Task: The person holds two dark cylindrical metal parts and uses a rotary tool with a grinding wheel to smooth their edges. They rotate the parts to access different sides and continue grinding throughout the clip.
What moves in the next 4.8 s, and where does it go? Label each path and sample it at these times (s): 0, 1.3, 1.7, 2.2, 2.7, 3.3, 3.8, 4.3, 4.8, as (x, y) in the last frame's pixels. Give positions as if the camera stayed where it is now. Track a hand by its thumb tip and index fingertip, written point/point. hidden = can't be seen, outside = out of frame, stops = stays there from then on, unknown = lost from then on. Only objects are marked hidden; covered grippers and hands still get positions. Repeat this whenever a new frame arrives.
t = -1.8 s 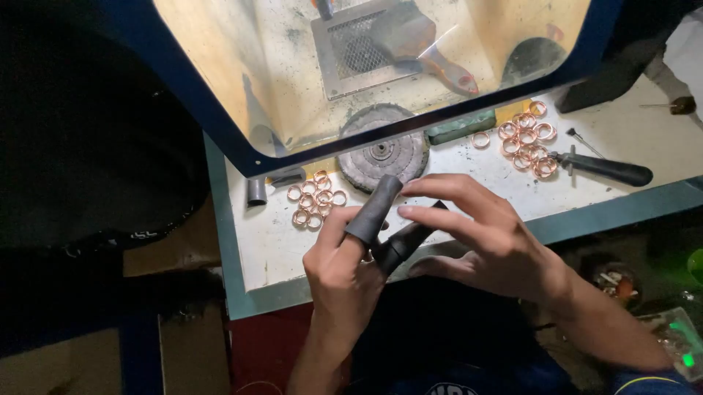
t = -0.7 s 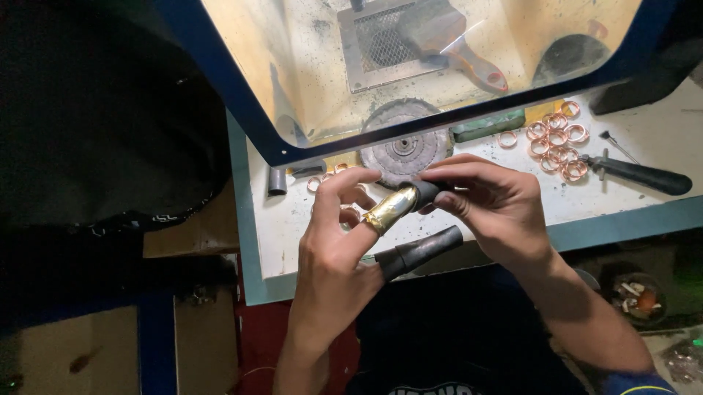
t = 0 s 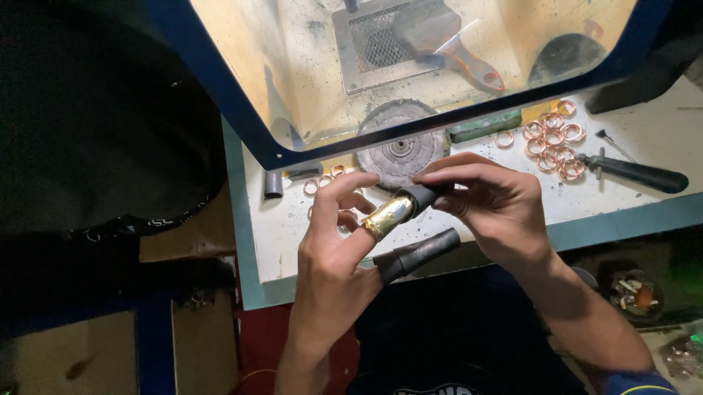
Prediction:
left hand: (395, 233)/(377, 237) (387, 247)/(368, 196) (392, 251)/(388, 214) (413, 245)/(401, 225) (384, 255)/(383, 234) (395, 249)/(361, 227) (362, 271)/(281, 245) (360, 311)/(308, 247) (396, 240)/(370, 223)
right hand: (429, 204)/(425, 181) (445, 247)/(434, 206) (442, 247)/(437, 207) (434, 249)/(436, 204) (470, 237)/(474, 199) (493, 229)/(489, 220) (529, 229)/(527, 213) (530, 237)/(528, 225) (556, 291)/(548, 255)

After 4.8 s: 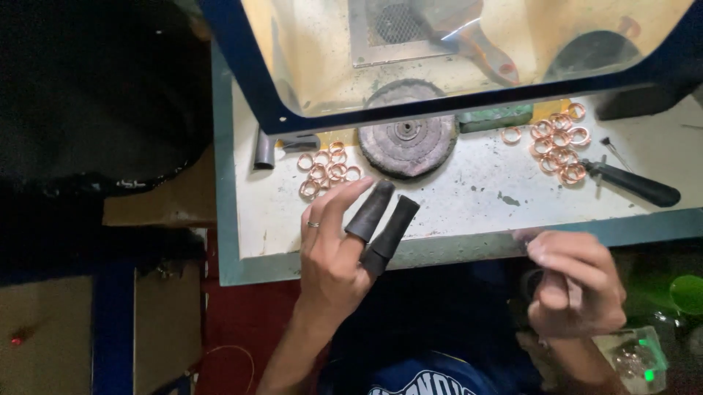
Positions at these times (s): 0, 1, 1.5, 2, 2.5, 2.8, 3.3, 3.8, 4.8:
rotary tool handpiece: hidden hidden hidden hidden (567, 295) (624, 276) (600, 173) (453, 181) (444, 150)
rose gold ring: hidden hidden hidden hidden hidden hidden hidden (429, 192) (409, 174)
left hand: (391, 228)/(367, 206) (383, 214)/(357, 202) (378, 211)/(351, 194) (378, 208)/(351, 186) (374, 209)/(348, 191) (376, 210)/(351, 189) (375, 213)/(346, 191) (369, 238)/(369, 218) (378, 188)/(383, 190)
right hand: (553, 294)/(546, 257) (574, 264)/(565, 257) (603, 300)/(591, 292) (573, 277)/(591, 280) (589, 313)/(607, 324) (611, 285)/(600, 256) (575, 179)/(603, 174) (434, 205)/(445, 196) (415, 173)/(436, 154)

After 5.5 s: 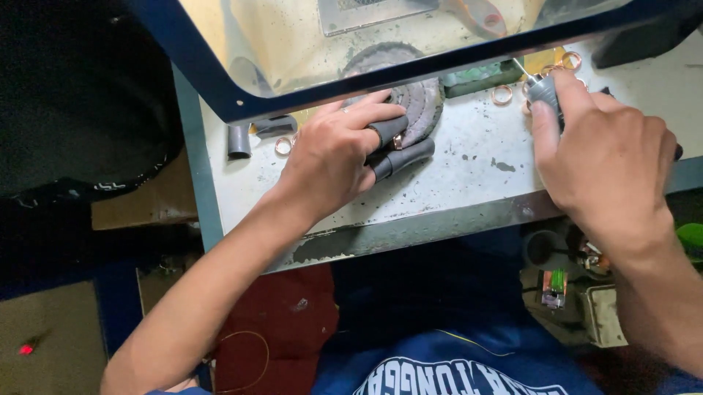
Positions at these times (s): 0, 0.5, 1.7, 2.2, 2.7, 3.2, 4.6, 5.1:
rotary tool handpiece: (545, 97) (542, 94) (450, 153) stops
left hand: (361, 166)/(361, 172) (355, 160)/(357, 172) (357, 147)/(382, 148) (351, 148)/(369, 153) (353, 146)/(372, 151) (350, 145)/(363, 155) (352, 145)/(378, 145) (354, 144)/(378, 146)
right hand: (539, 109)/(560, 73) (535, 110)/(557, 73) (440, 166)/(460, 142) (444, 166)/(457, 138) (448, 164)/(461, 138) (444, 168)/(456, 137) stops

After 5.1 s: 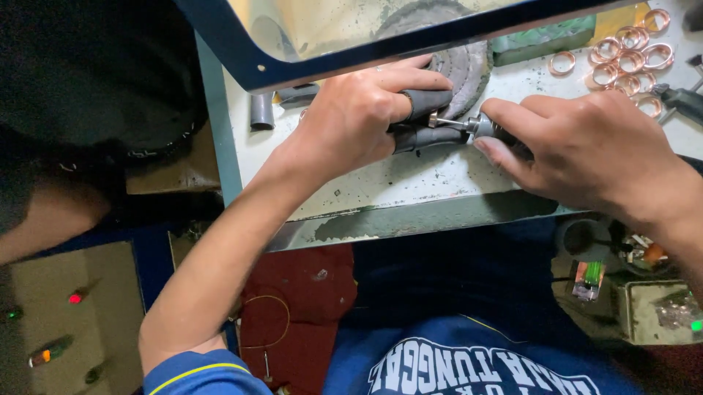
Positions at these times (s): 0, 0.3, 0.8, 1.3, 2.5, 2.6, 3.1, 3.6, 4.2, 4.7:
left hand: (384, 117)/(410, 120) (388, 117)/(416, 118) (385, 117)/(412, 120) (382, 117)/(415, 118) (383, 117)/(391, 132) (382, 117)/(416, 115) (378, 118)/(402, 124) (379, 117)/(410, 120) (382, 114)/(408, 120) (381, 117)/(405, 124)

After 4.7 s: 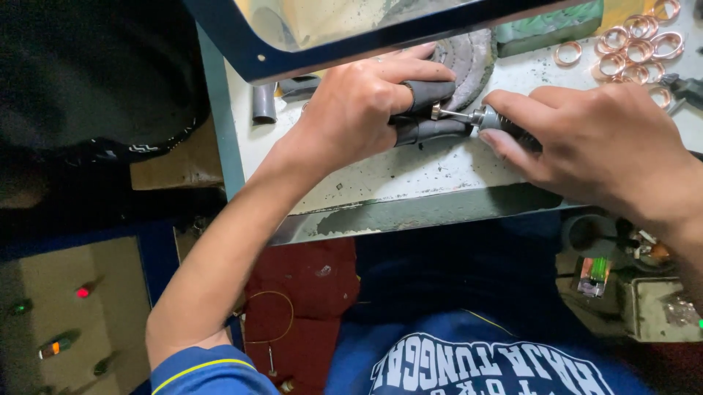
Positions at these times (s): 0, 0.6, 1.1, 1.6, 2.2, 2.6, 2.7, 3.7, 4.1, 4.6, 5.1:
rotary tool handpiece: (495, 118) (592, 110) (637, 78) (642, 56) (608, 63) (513, 77) (497, 71) (516, 73) (655, 46) (627, 45) (556, 98)
rose gold ring: (436, 111) (435, 117) (425, 125) (351, 118) hidden hidden hidden hidden hidden hidden hidden
rose gold ring: hidden hidden hidden (608, 66) (534, 83) (474, 97) (460, 98) (436, 106) stops
left hand: (383, 109)/(408, 117) (387, 106)/(400, 131) (398, 100)/(398, 137) (329, 136)/(328, 115) (281, 178)/(274, 192) (333, 155)/(325, 160) (368, 154)/(337, 161) (396, 129)/(403, 140) (389, 120)/(394, 131) (385, 113)/(397, 126) (380, 112)/(391, 129)
right hand: (491, 140)/(504, 102) (565, 120)/(578, 82) (596, 94)/(635, 40) (601, 75)/(641, 27) (579, 77)/(607, 37) (478, 96)/(504, 40) (464, 95)/(485, 41) (476, 88)/(524, 32) (630, 44)/(654, 8) (607, 46)/(632, 12) unknown

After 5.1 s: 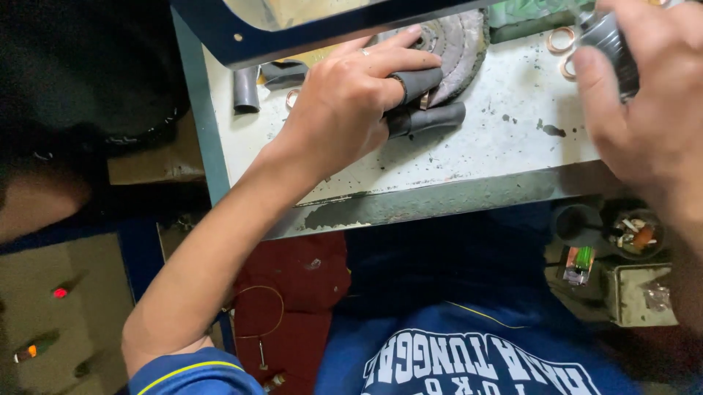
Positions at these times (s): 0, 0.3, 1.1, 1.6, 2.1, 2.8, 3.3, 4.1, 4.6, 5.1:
rotary tool handpiece: (545, 90) (507, 119) (477, 114) (479, 115) stops
left hand: (367, 105)/(379, 123) (370, 98)/(374, 118) (384, 96)/(386, 111) (385, 94)/(399, 105) (389, 92)/(410, 98) (391, 87)/(416, 92) (394, 88)/(408, 98) (395, 88)/(403, 99) (393, 87)/(401, 101) (388, 87)/(393, 105)

